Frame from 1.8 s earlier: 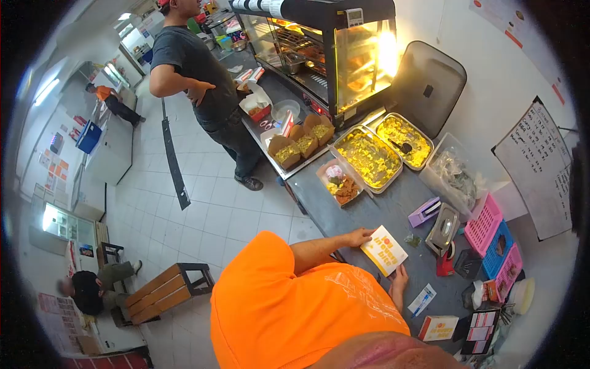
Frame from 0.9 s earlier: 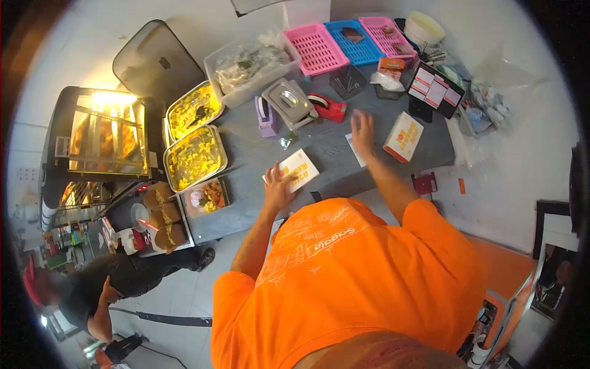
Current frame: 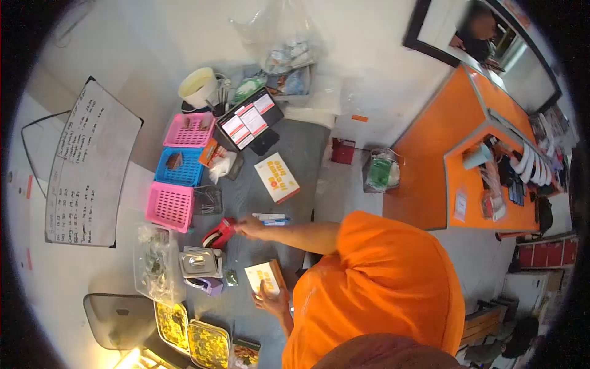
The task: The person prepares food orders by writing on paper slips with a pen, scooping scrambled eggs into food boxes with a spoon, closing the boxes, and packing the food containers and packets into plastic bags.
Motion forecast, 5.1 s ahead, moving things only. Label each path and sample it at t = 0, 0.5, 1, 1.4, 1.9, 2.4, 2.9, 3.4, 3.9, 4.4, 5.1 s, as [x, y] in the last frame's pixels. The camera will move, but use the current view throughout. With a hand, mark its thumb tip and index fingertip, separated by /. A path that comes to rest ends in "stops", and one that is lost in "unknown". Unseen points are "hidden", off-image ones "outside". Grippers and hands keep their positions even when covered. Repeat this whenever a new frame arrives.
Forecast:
white and orange printed food box: [265, 278] [275, 259] [279, 174] [273, 167] stops
printed paper order slip: hidden hidden hidden hidden hidden [534, 160] [534, 160] [534, 160] [517, 106] [480, 82] hidden
left hand: [282, 288]/[262, 282] [285, 272]/[266, 256] [275, 188]/[260, 185] [275, 183]/[266, 187] [352, 277]/[348, 277] [418, 269]/[413, 269] [494, 212]/[490, 211] [493, 209]/[489, 208] [474, 226]/[469, 226] [417, 298]/[415, 299] [324, 306]/[318, 309]
right hand: [235, 231]/[241, 234] [283, 261]/[292, 254] [285, 171]/[288, 155] [276, 157]/[281, 148] [391, 232]/[387, 230] [471, 236]/[466, 230] [523, 203]/[520, 202] [538, 170]/[538, 169] [524, 119]/[519, 109] [487, 86]/[487, 84] [355, 237]/[339, 228]

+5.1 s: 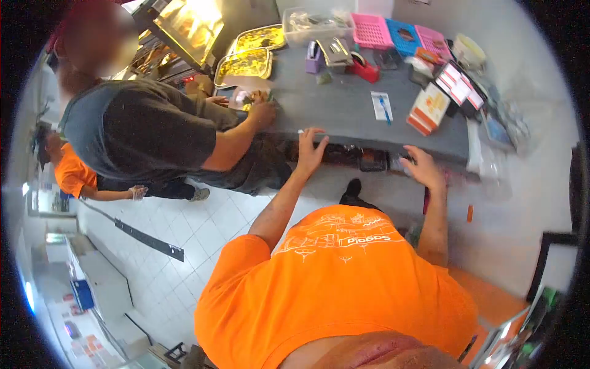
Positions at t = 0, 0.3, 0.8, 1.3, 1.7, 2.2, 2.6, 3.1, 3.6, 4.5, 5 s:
white and orange printed food box: [251, 99] [274, 97] [329, 104] [333, 116] [335, 123] [331, 127] [338, 116] [335, 121] [340, 121] [344, 118] [345, 119]
left hand: [326, 139]/[323, 132] [268, 74]/[261, 74] [308, 76]/[303, 72] [310, 90]/[308, 95] [309, 94]/[312, 101] [313, 106]/[313, 102] [324, 104]/[332, 86] [311, 103]/[312, 98] [312, 94]/[316, 100] [334, 111]/[341, 93] [339, 109]/[345, 94]
right hand: [402, 160]/[407, 147] [281, 86]/[284, 63] [312, 98]/[312, 90] [349, 89]/[351, 89] [353, 91]/[354, 93] [352, 97]/[353, 95] [355, 100]/[345, 87] [359, 98]/[357, 96] [358, 89]/[357, 95] [356, 106]/[353, 98] [360, 105]/[354, 98]

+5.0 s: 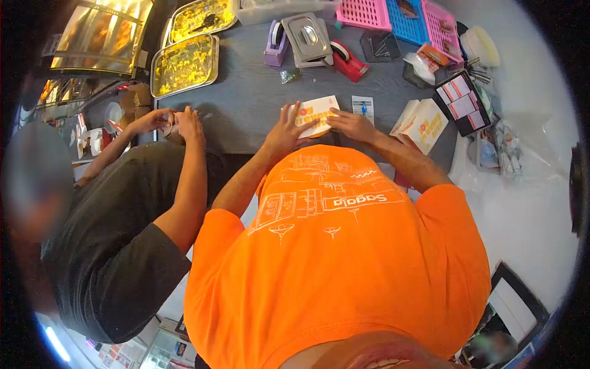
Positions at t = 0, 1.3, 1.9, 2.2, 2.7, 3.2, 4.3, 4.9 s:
white and orange printed food box: [315, 117] [321, 116] [324, 109] [331, 74] [434, 122] [432, 127] stops
large clear bag of cracker packets: [518, 152] [518, 152] [518, 152] [518, 152] [525, 155] [530, 157] [540, 162] [538, 172]
white cracker packet: hidden hidden hidden hidden hidden hidden [528, 165] [554, 177]
left hand: [310, 138]/[318, 120] [320, 139]/[321, 123] [322, 134]/[322, 107] [333, 108]/[336, 76] [437, 149]/[442, 120] [445, 146]/[450, 128] [521, 156]/[511, 140] [503, 137]/[500, 134]
right hand: [337, 131]/[330, 122] [367, 71]/[368, 62] [373, 74]/[372, 76] [337, 109]/[338, 116] [450, 144]/[451, 140] [542, 153]/[543, 152] [537, 173]/[531, 170] [558, 182]/[558, 176]

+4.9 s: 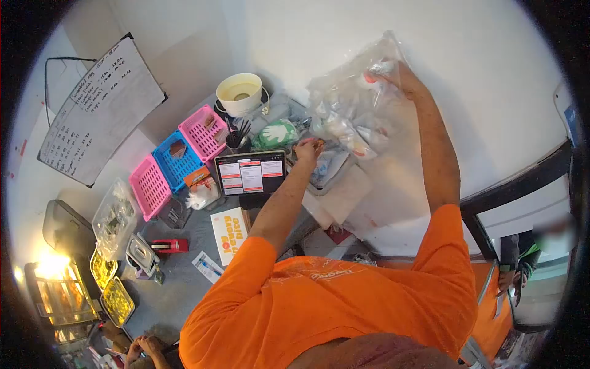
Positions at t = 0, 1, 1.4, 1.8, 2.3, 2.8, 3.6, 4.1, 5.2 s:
large clear bag of cracker packets: [355, 109] [298, 127] [298, 127] [318, 114] [333, 104] [336, 112] [328, 97] [344, 95] [346, 115]
white cracker packet: [376, 76] [331, 81] [120, 282] [132, 286] stops
white cracker packet: hidden [354, 88] [121, 288] [133, 297] [146, 306] stops
left hand: [312, 135]/[310, 136] [182, 220]/[176, 188] [116, 295]/[109, 291] [130, 290]/[128, 306] [154, 264]/[138, 267] [177, 255]/[161, 255] [182, 257]/[167, 256] [183, 255]/[168, 254] [196, 241]/[184, 237]
right hand: [369, 76]/[371, 68] [291, 110]/[324, 77] [142, 298]/[125, 242] [219, 186]/[227, 164] [355, 85]/[356, 83] [336, 83]/[346, 87] [316, 117]/[309, 95] [342, 109]/[343, 96] [360, 103]/[360, 101]

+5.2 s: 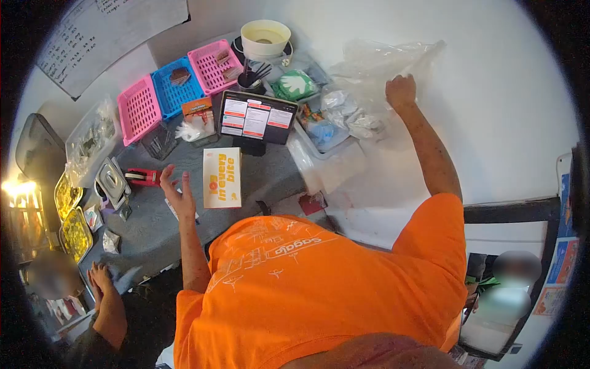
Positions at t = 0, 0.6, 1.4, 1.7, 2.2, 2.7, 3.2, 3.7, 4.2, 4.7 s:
large clear bag of cracker packets: [372, 92] [369, 98] [357, 94] stops
white cracker packet: hidden hidden [120, 191] [90, 214] [91, 197] stops
clear plastic carrier bag: hidden hidden hidden hidden hidden hidden [345, 169] [325, 179] [387, 185] [287, 179]
left hand: [184, 174]/[171, 167] [189, 180]/[174, 172] [113, 217]/[109, 201] [100, 228]/[90, 224] [183, 178]/[189, 172] [189, 182]/[187, 171] [336, 181]/[337, 178] [338, 171]/[340, 170] [363, 164]/[365, 168] [226, 185]/[236, 178]
right hand: [392, 88]/[393, 85] [377, 98]/[374, 99] [139, 222]/[116, 195] [159, 201]/[148, 176] [248, 157]/[240, 165] [326, 188]/[344, 187] [376, 154]/[373, 153] [331, 175]/[332, 179] [417, 180]/[417, 182] [348, 145]/[334, 136]

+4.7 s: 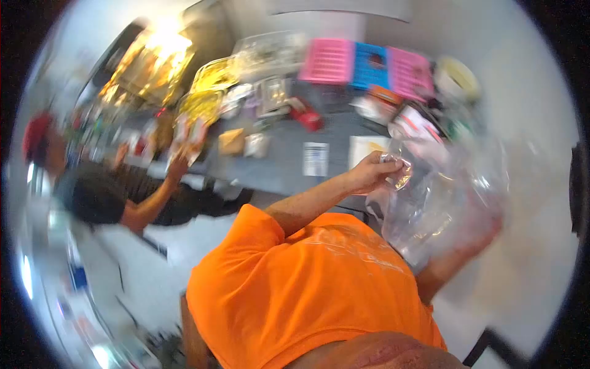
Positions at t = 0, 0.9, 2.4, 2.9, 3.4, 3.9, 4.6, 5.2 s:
clear plastic carrier bag: [438, 198] [203, 198] [202, 184] [215, 216] [224, 246] [243, 253] [263, 196] [265, 170]
left hand: [397, 166]/[404, 168] [175, 212]/[183, 210] [170, 226]/[173, 230] [215, 251]/[213, 249] [217, 279]/[217, 276] [197, 265]/[208, 253] [219, 198]/[227, 192] [229, 182]/[228, 176]
right hand: [489, 207]/[483, 194] [235, 151]/[242, 142] [262, 136]/[268, 128] [240, 211]/[230, 202] [258, 246]/[260, 242] [309, 261]/[306, 255] [321, 179]/[319, 164] [302, 142]/[305, 137]

